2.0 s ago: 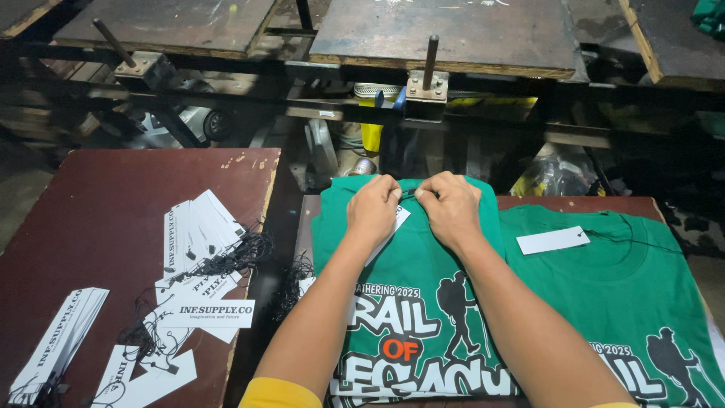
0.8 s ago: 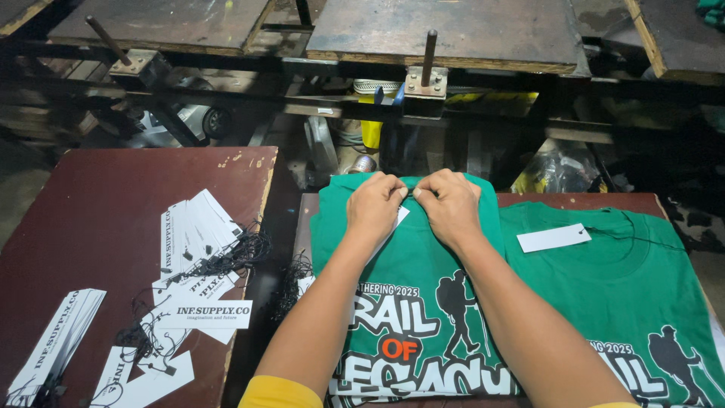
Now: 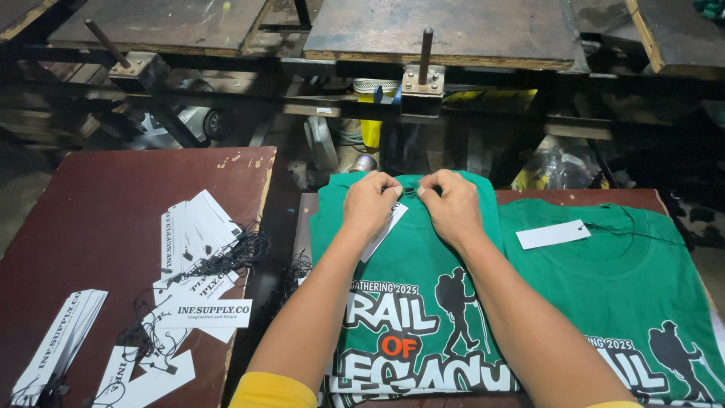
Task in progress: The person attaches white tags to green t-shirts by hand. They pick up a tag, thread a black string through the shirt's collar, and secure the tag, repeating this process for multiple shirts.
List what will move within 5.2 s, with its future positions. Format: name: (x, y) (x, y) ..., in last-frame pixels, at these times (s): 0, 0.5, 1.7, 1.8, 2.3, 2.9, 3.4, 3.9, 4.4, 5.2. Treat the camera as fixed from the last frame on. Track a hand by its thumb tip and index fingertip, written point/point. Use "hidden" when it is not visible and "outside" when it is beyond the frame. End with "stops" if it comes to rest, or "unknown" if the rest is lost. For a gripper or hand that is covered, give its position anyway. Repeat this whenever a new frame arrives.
white tag with black string: (384, 231) (386, 231) (384, 232) (384, 232) (383, 230) (383, 227) (398, 212) (402, 206) stops
left hand: (397, 188)/(398, 190) (402, 190)/(403, 191) (401, 188)/(400, 191) (402, 188)/(400, 190) (394, 176)/(399, 176) (397, 166)/(395, 173) (377, 150)/(375, 150) (512, 389)/(506, 314) (509, 338)/(495, 339) (407, 383)/(431, 341)
right hand: (422, 192)/(423, 190) (421, 189)/(423, 193) (420, 189)/(423, 192) (422, 188)/(422, 190) (418, 186)/(419, 187) (439, 180)/(433, 175) (503, 189)/(503, 187) (535, 209)/(537, 209) (542, 232)/(535, 234) (481, 218)/(493, 179)

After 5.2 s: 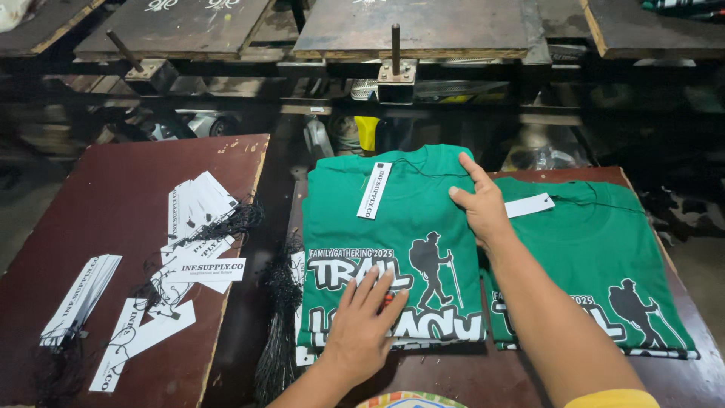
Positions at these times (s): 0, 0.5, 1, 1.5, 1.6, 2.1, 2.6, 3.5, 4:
folded green printed t-shirt: (392, 247) (409, 233) (409, 214) (419, 214) (440, 214) (565, 241) (565, 258) (534, 242) (534, 242)
left hand: (385, 335)/(403, 294) (404, 307)/(431, 266) (394, 281)/(407, 254) (412, 280)/(422, 249) (437, 278)/(447, 249) (563, 305)/(586, 276) (582, 336)/(597, 302) (588, 280)/(566, 225) (394, 221)/(376, 212)
right hand: (450, 190)/(461, 156) (466, 173)/(473, 139) (469, 175)/(476, 142) (479, 175)/(486, 140) (496, 168)/(504, 133) (615, 181)/(623, 149) (623, 200)/(625, 171) (571, 206)/(580, 183) (447, 187)/(442, 166)

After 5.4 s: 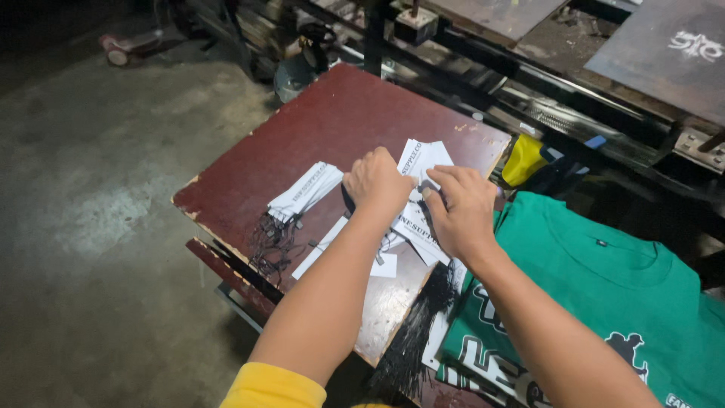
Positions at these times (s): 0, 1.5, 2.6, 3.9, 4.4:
white tag with black string: (412, 162) (432, 125) (471, 76) (652, 188) (658, 225)
left hand: (403, 177)/(391, 168) (414, 179)/(425, 163) (438, 198)/(441, 191) (610, 227)/(591, 221) (609, 292)/(609, 280)
right hand: (426, 191)/(426, 174) (440, 161)/(446, 149) (480, 129)/(485, 117) (657, 228)/(664, 212) (664, 255)/(667, 244)

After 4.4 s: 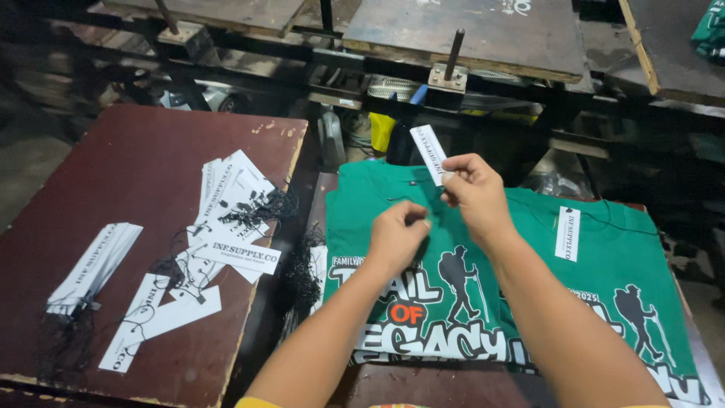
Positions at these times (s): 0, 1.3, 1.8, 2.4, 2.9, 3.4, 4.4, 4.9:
white tag with black string: (432, 155) (380, 167) (368, 183) (372, 179) (367, 180) (369, 186) (365, 178) (367, 179)
left hand: (427, 224)/(427, 213) (390, 174)/(374, 168) (377, 193)/(354, 181) (420, 181)/(421, 179) (408, 182)/(407, 174) (412, 190)/(412, 183) (395, 175)/(396, 176) (402, 179)/(401, 180)
right hand: (444, 178)/(444, 167) (421, 215)/(419, 208) (394, 202)/(400, 197) (423, 187)/(420, 189) (423, 182)/(420, 175) (422, 185)/(417, 187) (418, 185)/(415, 178) (416, 188)/(421, 186)

